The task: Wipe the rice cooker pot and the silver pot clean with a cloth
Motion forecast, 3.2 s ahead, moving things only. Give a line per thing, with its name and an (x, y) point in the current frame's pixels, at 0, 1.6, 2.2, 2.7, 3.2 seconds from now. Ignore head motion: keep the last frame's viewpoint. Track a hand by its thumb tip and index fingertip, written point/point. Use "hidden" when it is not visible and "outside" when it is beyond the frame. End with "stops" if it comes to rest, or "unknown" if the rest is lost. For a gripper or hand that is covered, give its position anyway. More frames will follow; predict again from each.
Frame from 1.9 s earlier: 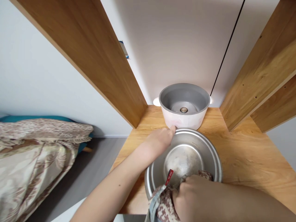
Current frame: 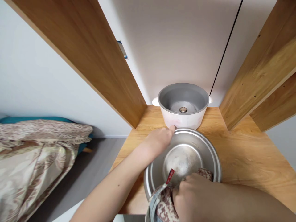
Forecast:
silver metal pot: (182, 165) (182, 165) (182, 163) (183, 162) (189, 162)
brown patterned cloth: (167, 200) hidden (172, 192) (172, 196) (174, 196)
left hand: (164, 138)/(170, 135) (164, 138)/(170, 136) (164, 135)/(171, 133) (172, 142)/(176, 132) (161, 149)/(161, 141)

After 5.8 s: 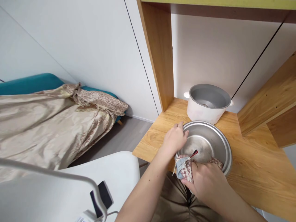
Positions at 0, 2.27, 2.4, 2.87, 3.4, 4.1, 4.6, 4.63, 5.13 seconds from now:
left hand: (185, 130)/(182, 124) (182, 131)/(186, 129) (182, 132)/(185, 129) (185, 132)/(185, 128) (180, 137)/(182, 128) (179, 136)/(183, 131) stops
right hand: (184, 179)/(192, 173) (185, 176)/(191, 172) (185, 176)/(191, 172) (182, 173)/(187, 170) (181, 175)/(188, 174) unknown

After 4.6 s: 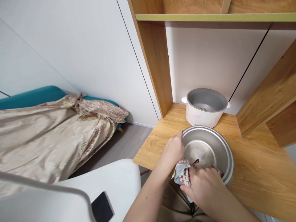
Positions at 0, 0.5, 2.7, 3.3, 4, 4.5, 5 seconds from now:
left hand: (180, 140)/(184, 134) (179, 140)/(183, 134) (182, 138)/(185, 133) (180, 148)/(179, 134) stops

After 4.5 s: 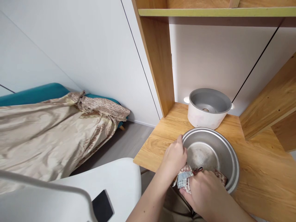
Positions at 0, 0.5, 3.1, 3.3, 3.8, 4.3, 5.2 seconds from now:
right hand: (185, 188)/(188, 190) (185, 187)/(188, 191) (186, 187)/(191, 184) (186, 187)/(189, 185) (184, 180)/(184, 186) (186, 187)/(191, 183) unknown

